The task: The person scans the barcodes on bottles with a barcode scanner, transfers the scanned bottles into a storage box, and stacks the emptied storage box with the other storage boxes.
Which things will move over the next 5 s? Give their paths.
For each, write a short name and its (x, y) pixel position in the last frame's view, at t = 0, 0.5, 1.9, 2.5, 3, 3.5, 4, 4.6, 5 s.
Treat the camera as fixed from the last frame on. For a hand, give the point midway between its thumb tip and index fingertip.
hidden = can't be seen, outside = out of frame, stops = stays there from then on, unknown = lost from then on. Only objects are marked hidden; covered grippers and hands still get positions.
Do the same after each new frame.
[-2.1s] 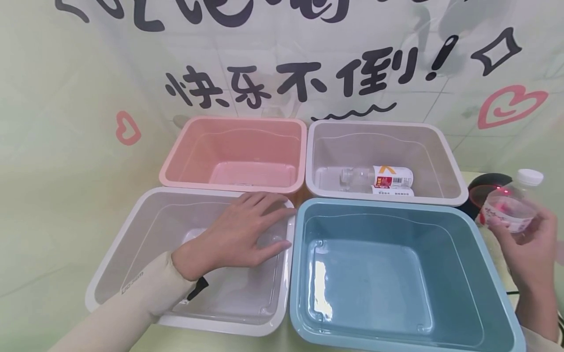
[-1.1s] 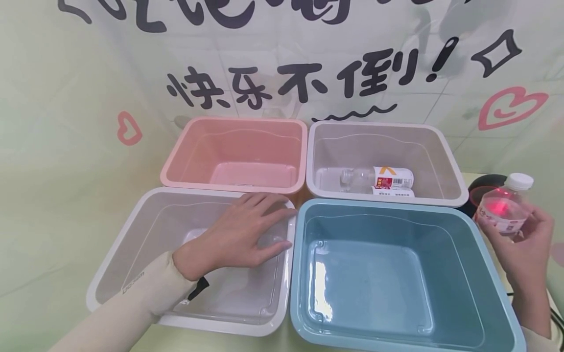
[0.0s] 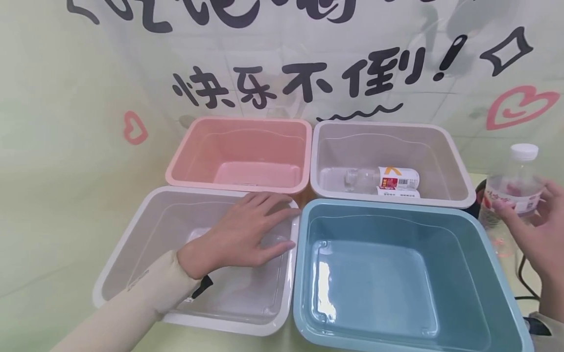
clear bottle with white cap and pink-white label: (512, 203) (506, 185) (419, 136) (376, 121) (338, 118) (299, 121) (267, 119) (247, 124) (239, 127)
right hand: (502, 190) (497, 171) (402, 138) (359, 125) (324, 120) (287, 121) (257, 118) (235, 124) (228, 127)

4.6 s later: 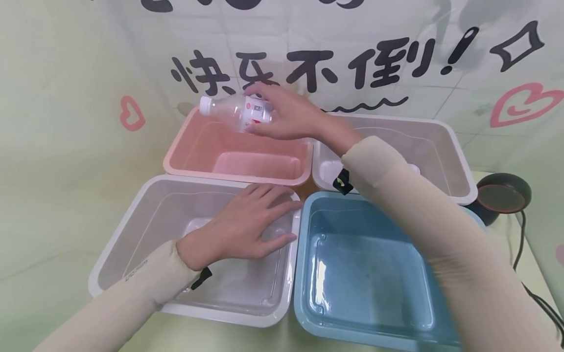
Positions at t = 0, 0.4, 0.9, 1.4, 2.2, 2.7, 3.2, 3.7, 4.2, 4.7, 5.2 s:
clear bottle with white cap and pink-white label: (251, 112) (242, 115) (259, 157) stops
right hand: (238, 112) (230, 116) (241, 121) (278, 135) (314, 160) (335, 174) (358, 194) (388, 209) (420, 219) (459, 238) (470, 249)

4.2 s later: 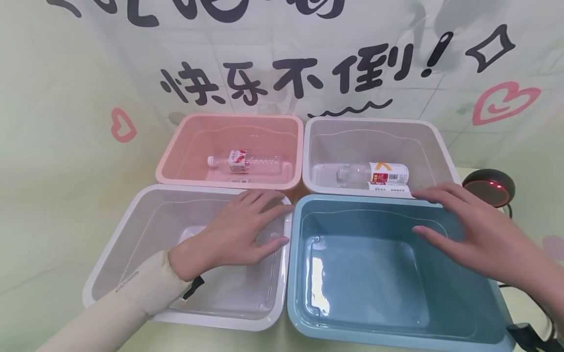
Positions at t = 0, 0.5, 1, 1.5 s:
right hand: (405, 218) (443, 234) (456, 245) (459, 249)

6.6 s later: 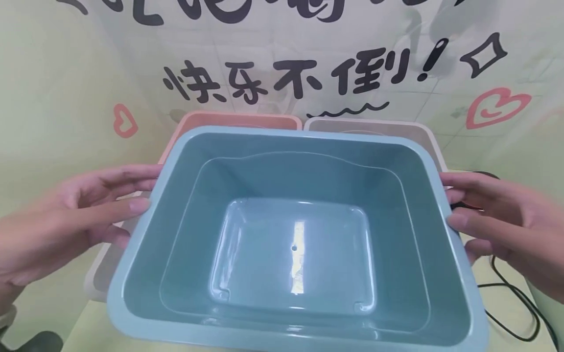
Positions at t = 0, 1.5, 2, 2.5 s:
blue plastic storage box: (298, 240) (171, 215) (157, 222) (178, 233)
right hand: (438, 199) (292, 175) (270, 190) (279, 212)

